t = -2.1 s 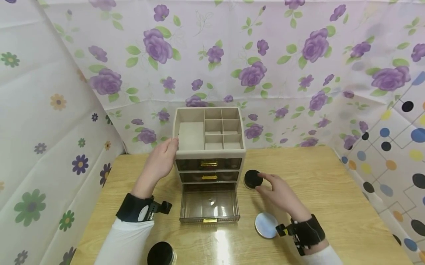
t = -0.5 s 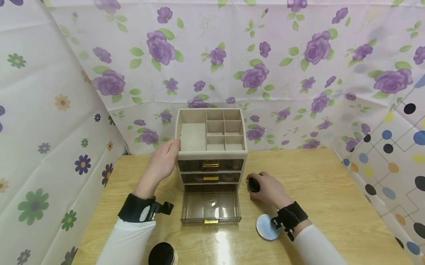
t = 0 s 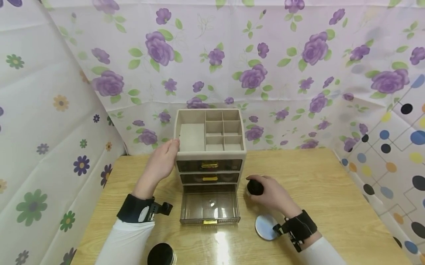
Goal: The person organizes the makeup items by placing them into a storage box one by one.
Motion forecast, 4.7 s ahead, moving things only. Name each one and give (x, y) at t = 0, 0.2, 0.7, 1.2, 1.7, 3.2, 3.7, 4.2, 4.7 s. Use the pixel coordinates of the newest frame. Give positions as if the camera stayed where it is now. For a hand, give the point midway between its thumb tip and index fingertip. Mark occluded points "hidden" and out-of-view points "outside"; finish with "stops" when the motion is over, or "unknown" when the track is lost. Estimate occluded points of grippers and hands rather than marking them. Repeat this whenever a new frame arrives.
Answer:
black round compact: (256, 187) (253, 190) (240, 194) (211, 201) (200, 204) (195, 204) (194, 206) stops
right hand: (245, 185) (241, 188) (227, 190) (200, 198) (190, 201) stops

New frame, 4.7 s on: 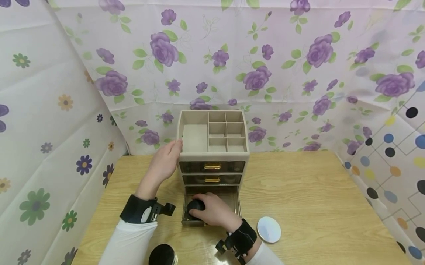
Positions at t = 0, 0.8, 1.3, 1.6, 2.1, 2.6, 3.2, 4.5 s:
right hand: (189, 203) (203, 202) (226, 206) (245, 203) (261, 208) (263, 217) (259, 222) (258, 225)

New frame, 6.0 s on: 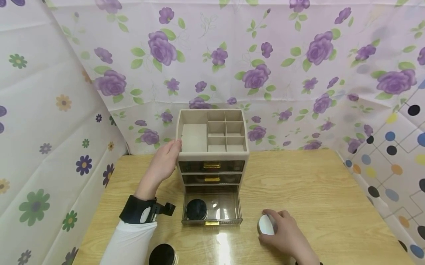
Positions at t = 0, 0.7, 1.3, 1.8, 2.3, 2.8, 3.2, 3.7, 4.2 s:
pale blue round compact: (268, 225) (263, 216) (250, 210) (232, 204) (220, 203) (217, 202) (217, 204) (218, 207) (219, 209)
right hand: (257, 222) (252, 213) (238, 206) (221, 199) (212, 201) (210, 200) (210, 201) (211, 207) (214, 208)

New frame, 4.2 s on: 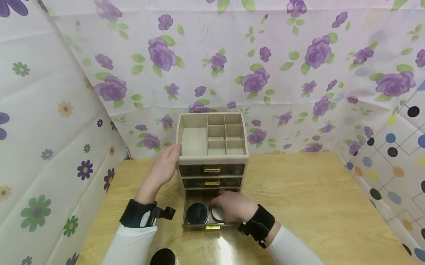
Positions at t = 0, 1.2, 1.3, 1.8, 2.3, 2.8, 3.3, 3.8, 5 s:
left hand: (180, 147) (180, 146) (180, 145) (180, 145) (180, 145) (180, 146) (180, 149) (179, 150) (163, 177)
right hand: (215, 212) (211, 212) (211, 210) (210, 206) (208, 197) (240, 144) (242, 145) (240, 148) (240, 149)

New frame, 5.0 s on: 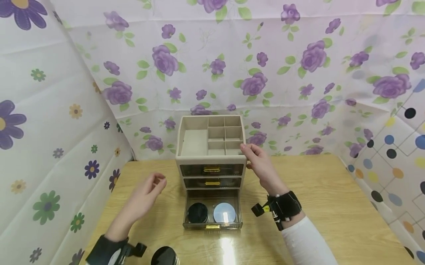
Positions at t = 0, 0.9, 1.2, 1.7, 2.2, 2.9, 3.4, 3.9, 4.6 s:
powder jar with black lid: (165, 258) (165, 258) (165, 258) (165, 258) (167, 258) (168, 258) (172, 256) (173, 254) (197, 217)
left hand: (165, 176) (169, 232) (171, 236) (172, 244) (176, 253) (176, 254) (181, 250) (183, 248) (201, 210)

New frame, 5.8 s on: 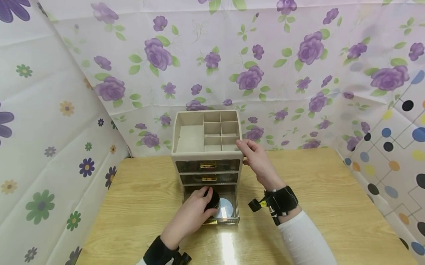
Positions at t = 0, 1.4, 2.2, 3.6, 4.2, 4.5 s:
powder jar with black lid: (209, 200) (212, 195) (210, 192) (208, 191) (208, 191) hidden
left hand: (213, 197) (214, 193) (212, 193) (210, 231) (210, 221) (210, 212)

